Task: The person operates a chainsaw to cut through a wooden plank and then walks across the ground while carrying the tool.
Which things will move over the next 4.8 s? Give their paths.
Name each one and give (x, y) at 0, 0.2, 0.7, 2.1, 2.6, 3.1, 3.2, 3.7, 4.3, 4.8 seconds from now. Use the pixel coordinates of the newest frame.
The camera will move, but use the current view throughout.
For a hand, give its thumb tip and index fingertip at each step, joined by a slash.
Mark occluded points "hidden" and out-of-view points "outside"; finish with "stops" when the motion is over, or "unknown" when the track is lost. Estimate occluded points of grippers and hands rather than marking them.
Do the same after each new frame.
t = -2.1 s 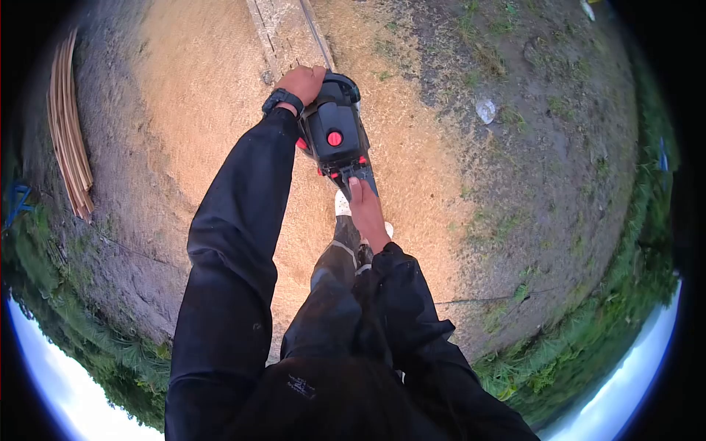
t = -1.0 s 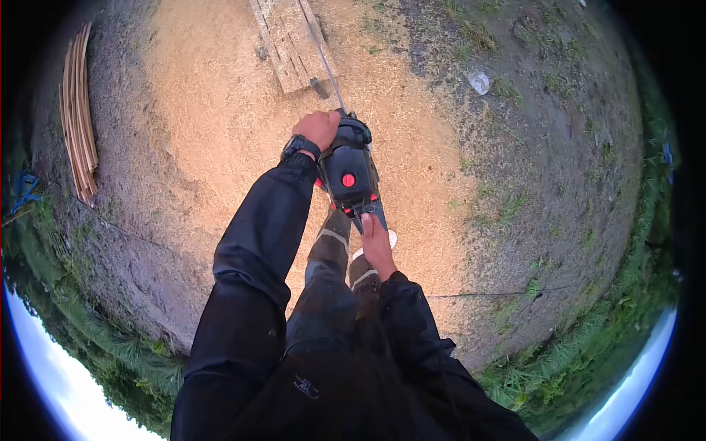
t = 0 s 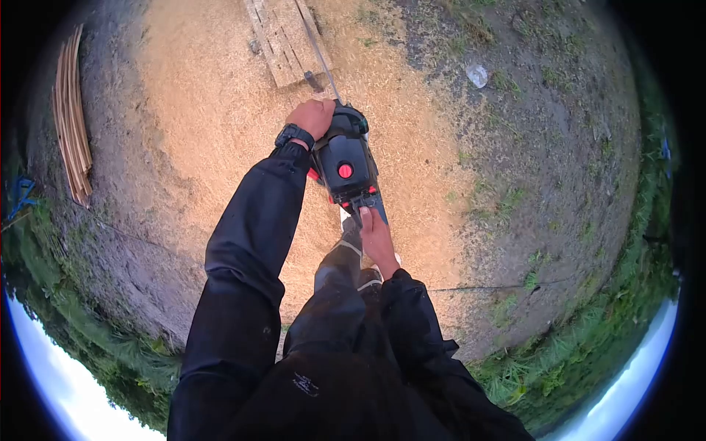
black and red chainsaw: (343, 154) (348, 168) (362, 204) (368, 256) (367, 252) (363, 243) (363, 242) (358, 231) (353, 220) (348, 206)
left hand: (329, 100)/(322, 109) (335, 115)/(327, 121) (351, 157)/(343, 159) (358, 217)/(351, 222) (355, 212)/(349, 217) (352, 203)/(347, 205) (351, 202)/(345, 206) (345, 185)/(338, 191) (341, 174)/(335, 178) (335, 158)/(328, 163)
right hand: (364, 205)/(363, 209) (370, 218)/(368, 219) (384, 252)/(381, 249) (384, 291)/(383, 285) (383, 286)/(381, 282) (379, 279)/(377, 274) (379, 278)/(377, 273) (376, 268)/(373, 266) unknown

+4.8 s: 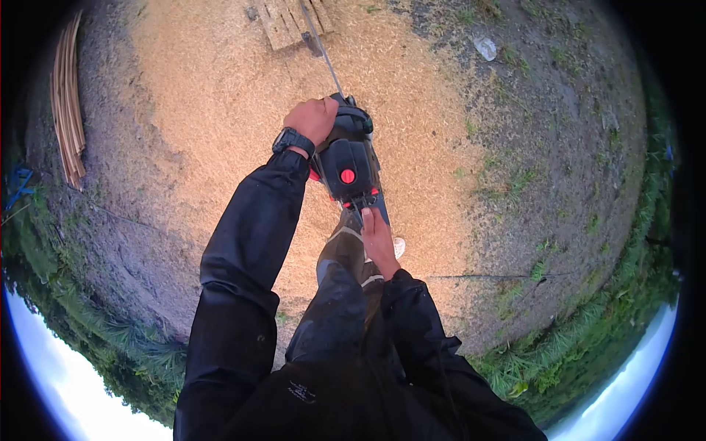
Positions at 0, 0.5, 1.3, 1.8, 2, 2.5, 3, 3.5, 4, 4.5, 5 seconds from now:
black and red chainsaw: (345, 159) (338, 139) (329, 111) (318, 93) (313, 81) (306, 66) (300, 53) (294, 37) (291, 24) (287, 14) (281, 3)
left hand: (330, 99)/(322, 109) (328, 76)/(317, 90) (313, 51)/(308, 65) (304, 30)/(296, 49) (301, 21)/(293, 39) (294, 11)/(287, 25) (289, 3)/(284, 15) outside/(277, 2) outside outside outside
right hand: (367, 207)/(364, 210) (362, 189)/(359, 194) (353, 161)/(351, 168) (343, 144)/(342, 152) (338, 131)/(338, 140) (330, 114)/(332, 124) (324, 97)/(324, 109) (317, 82)/(316, 94) (314, 65)/(313, 79) (308, 51)/(308, 65) (300, 37)/(300, 51)

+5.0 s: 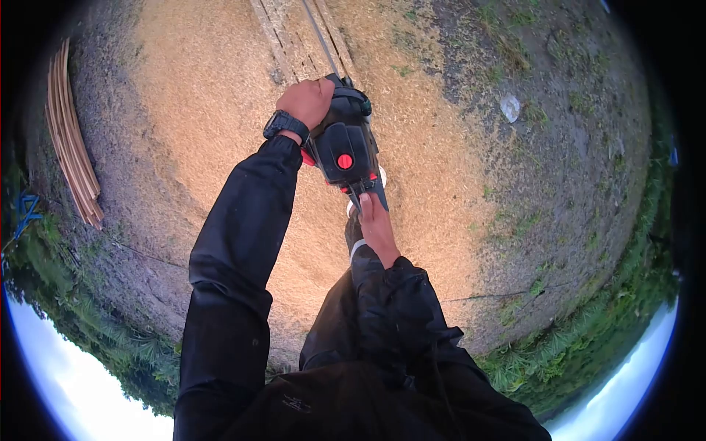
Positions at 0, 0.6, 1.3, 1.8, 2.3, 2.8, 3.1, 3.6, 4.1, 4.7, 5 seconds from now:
black and red chainsaw: (342, 144) (337, 120) (327, 92) (321, 74) (316, 60) (307, 42) (303, 32) (294, 14) (290, 5) outside outside
left hand: (323, 81)/(316, 89) (319, 57)/(311, 66) (308, 27)/(304, 40) (301, 14)/(296, 28) (299, 3)/(292, 19) outside/(282, 1) outside outside outside outside outside
right hand: (366, 192)/(361, 194) (361, 170)/(357, 173) (353, 143)/(350, 148) (349, 124)/(346, 132) (344, 107)/(343, 117) (335, 88)/(333, 98) (330, 77)/(329, 90) (321, 56)/(321, 71) (315, 42)/(315, 57) (308, 23)/(309, 41) (304, 12)/(305, 29)

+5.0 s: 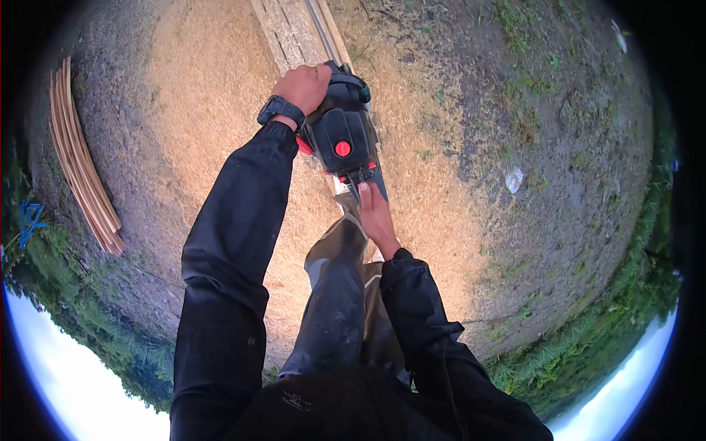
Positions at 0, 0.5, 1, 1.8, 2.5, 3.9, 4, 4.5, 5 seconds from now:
black and red chainsaw: (340, 131) (332, 110) (325, 91) (312, 61) (301, 38) outside outside outside outside
left hand: (323, 65)/(316, 75) (315, 48)/(308, 54) (309, 26)/(301, 44) (294, 0)/(288, 14) outside outside outside outside outside
right hand: (365, 181)/(360, 186) (357, 161)/(354, 166) (352, 144)/(349, 151) (338, 111)/(336, 122) (328, 85)/(327, 97) (310, 32)/(309, 48) (309, 31)/(309, 46) (302, 12)/(301, 28) outside/(295, 9)

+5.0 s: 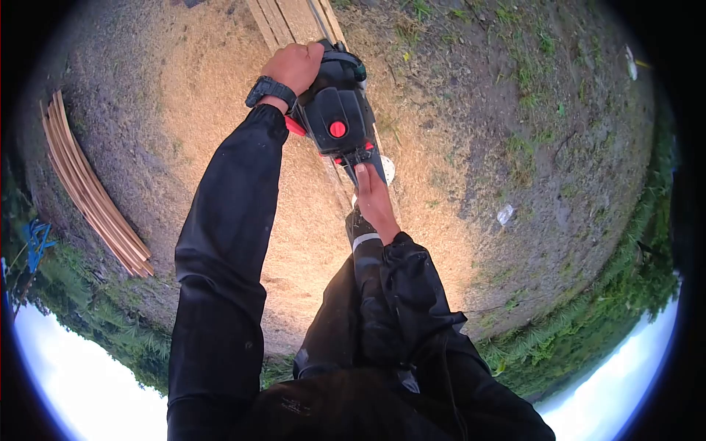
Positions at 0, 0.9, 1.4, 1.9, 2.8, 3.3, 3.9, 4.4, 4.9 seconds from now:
black and red chainsaw: (335, 112) (327, 87) (319, 68) (311, 54) (295, 18) outside (291, 1) (298, 15) (306, 32)
left hand: (316, 46)/(309, 55) (308, 32)/(300, 30) (298, 11)/(289, 15) (291, 3)/outside outside outside outside outside outside
right hand: (362, 164)/(357, 166) (355, 139)/(350, 146) (348, 121)/(343, 129) (338, 104)/(336, 115) (321, 64)/(322, 79) (312, 37)/(310, 52) (317, 38)/(318, 59) (326, 58)/(328, 78) (336, 80)/(334, 95)

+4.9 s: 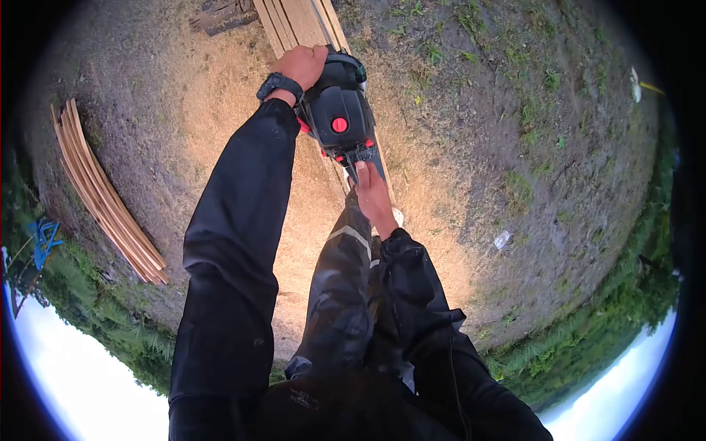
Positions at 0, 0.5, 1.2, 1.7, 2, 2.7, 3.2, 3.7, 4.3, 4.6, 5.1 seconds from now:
black and red chainsaw: (336, 110) (356, 157) (366, 188) (356, 163) (341, 127) (347, 147) (352, 170) (358, 193) (361, 204) (369, 225) (380, 259)
left hand: (326, 52)/(316, 57) (342, 90)/(332, 100) (353, 129)/(344, 141) (341, 99)/(332, 112) (325, 65)/(321, 65) (335, 85)/(327, 90) (337, 115)/(331, 112) (347, 139)/(338, 141) (347, 150)/(339, 156) (359, 179)/(350, 183) (378, 234)/(370, 227)
right hand: (362, 161)/(358, 168) (377, 204)/(372, 203) (386, 232)/(382, 230) (378, 209)/(371, 211) (366, 177)/(365, 185) (371, 196)/(367, 197) (375, 219)/(370, 219) (379, 238)/(374, 237) (379, 247)/(374, 245) (384, 261)/(379, 257) (391, 282)/(388, 277)

